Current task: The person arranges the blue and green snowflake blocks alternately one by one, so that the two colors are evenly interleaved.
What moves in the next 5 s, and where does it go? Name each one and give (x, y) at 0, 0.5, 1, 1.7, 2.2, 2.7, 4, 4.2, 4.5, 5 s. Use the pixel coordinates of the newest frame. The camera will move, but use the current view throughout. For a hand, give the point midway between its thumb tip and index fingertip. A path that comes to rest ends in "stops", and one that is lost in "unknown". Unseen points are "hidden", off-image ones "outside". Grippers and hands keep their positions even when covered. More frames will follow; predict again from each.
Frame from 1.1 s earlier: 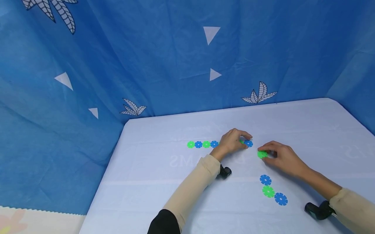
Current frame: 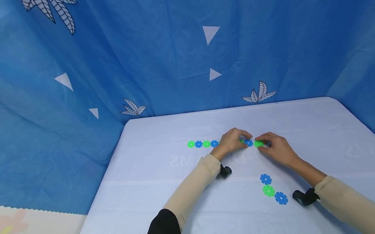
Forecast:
blue snowflake block: (266, 179) (266, 179) (266, 179) (266, 179) (266, 179) (266, 179) (272, 177) (273, 176) (273, 171) (273, 162)
left hand: (251, 143) (251, 143) (251, 143) (251, 143) (254, 142) (259, 142) stops
right hand: (260, 145) (260, 144) (260, 144) (265, 149) (269, 164) (267, 177) (270, 183) (271, 180) (271, 175) (271, 165)

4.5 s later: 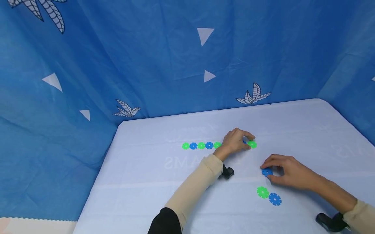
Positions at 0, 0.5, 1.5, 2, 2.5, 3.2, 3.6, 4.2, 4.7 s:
blue snowflake block: (267, 172) (267, 163) (263, 150) (263, 145) stops
left hand: (255, 144) (254, 144) (254, 144) (255, 144) (255, 144) (255, 144) (254, 144) (258, 144) (264, 145)
right hand: (265, 176) (265, 166) (263, 151) (263, 145) (262, 144) (262, 145) (267, 162) (262, 192) (263, 196)

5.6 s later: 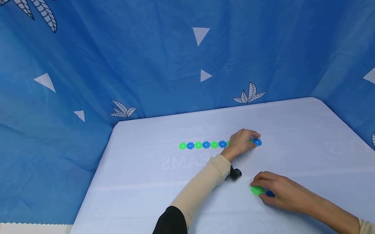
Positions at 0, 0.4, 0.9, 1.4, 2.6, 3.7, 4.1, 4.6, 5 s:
green snowflake block: (257, 190) (261, 181) (266, 167) (265, 158) (267, 142) stops
right hand: (257, 194) (261, 184) (265, 169) (267, 160) (269, 143) (272, 147) (274, 167) (267, 195) (269, 202)

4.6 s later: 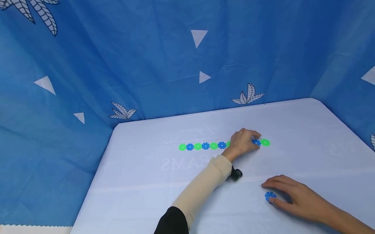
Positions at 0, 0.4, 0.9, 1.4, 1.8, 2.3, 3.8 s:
blue snowflake block: (271, 197) (271, 198) (272, 201) (274, 201) (274, 190) (274, 179) hidden
right hand: (266, 195) (268, 203) (269, 206) (271, 205) (272, 194) (272, 182) unknown

